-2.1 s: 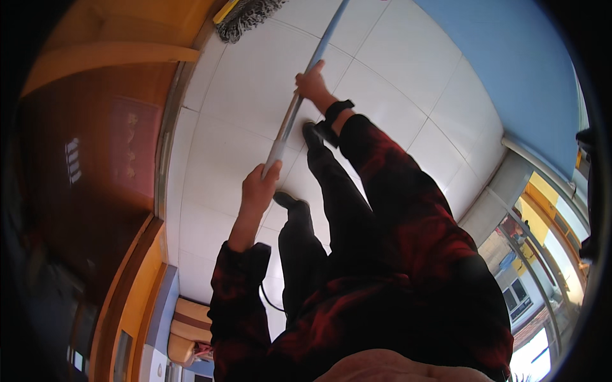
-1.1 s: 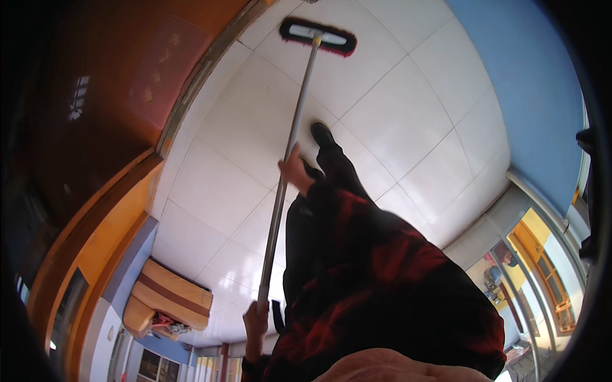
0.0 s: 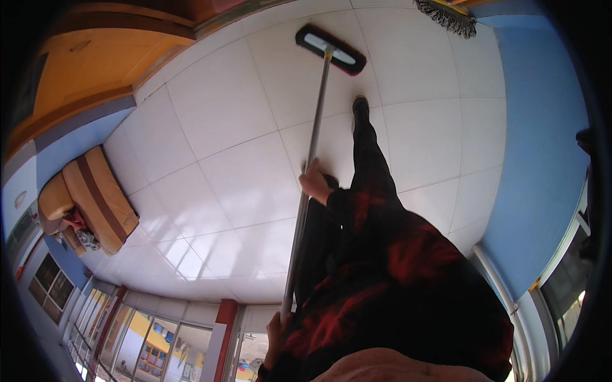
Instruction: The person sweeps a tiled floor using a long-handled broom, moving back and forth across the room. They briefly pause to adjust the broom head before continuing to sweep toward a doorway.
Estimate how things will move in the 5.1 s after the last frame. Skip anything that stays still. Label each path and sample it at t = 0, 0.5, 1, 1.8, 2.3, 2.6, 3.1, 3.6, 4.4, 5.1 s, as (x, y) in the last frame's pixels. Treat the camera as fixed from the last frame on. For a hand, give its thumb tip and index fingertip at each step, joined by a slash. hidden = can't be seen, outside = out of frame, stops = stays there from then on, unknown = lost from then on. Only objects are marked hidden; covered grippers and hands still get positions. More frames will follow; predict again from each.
long-handled broom with black head: (318, 117) (303, 164) (256, 251) (76, 344) (116, 174) (112, 177) (117, 156) (105, 161) (105, 148) (185, 112)
left hand: (290, 314)/(286, 319) (277, 332)/(274, 337) (233, 332)/(225, 323) (117, 367)/(84, 342) unknown
right hand: (303, 178)/(311, 166) (360, 154)/(359, 149) (443, 208)/(443, 209) (268, 209)/(242, 159) (130, 189)/(108, 178) (128, 192)/(108, 186) (130, 171)/(116, 165) (121, 179)/(99, 168) (115, 183)/(100, 165) (220, 136)/(217, 124)

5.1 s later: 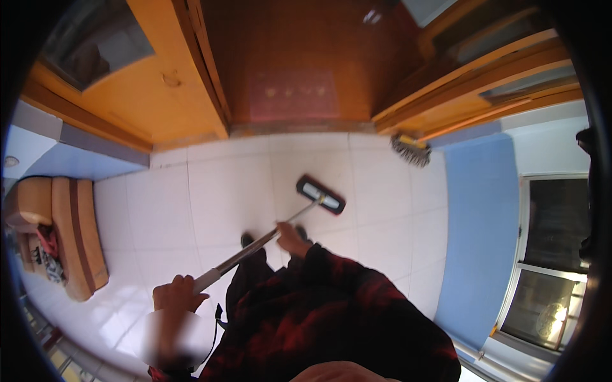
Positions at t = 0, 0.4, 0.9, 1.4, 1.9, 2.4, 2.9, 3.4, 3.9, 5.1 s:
long-handled broom with black head: (292, 219) (305, 226) (350, 192) (337, 202) (302, 252) (298, 223) (298, 267) (306, 236) (314, 246) (344, 246)
left hand: (207, 300)/(189, 293) (223, 355)/(213, 358) (290, 292)/(278, 292) (309, 290)/(298, 294) (301, 375)/(292, 378) (304, 339)/(296, 343) outside (323, 351)/(316, 356) (333, 360)/(329, 365) (348, 344)/(341, 349)
right hand: (278, 237)/(275, 227) (282, 245)/(282, 248) (339, 201)/(338, 205) (324, 212)/(330, 212) (293, 280)/(298, 274) (292, 241)/(298, 238) (295, 304)/(301, 298) (301, 261)/(306, 256) (309, 271)/(315, 264) (333, 258)/(339, 253)

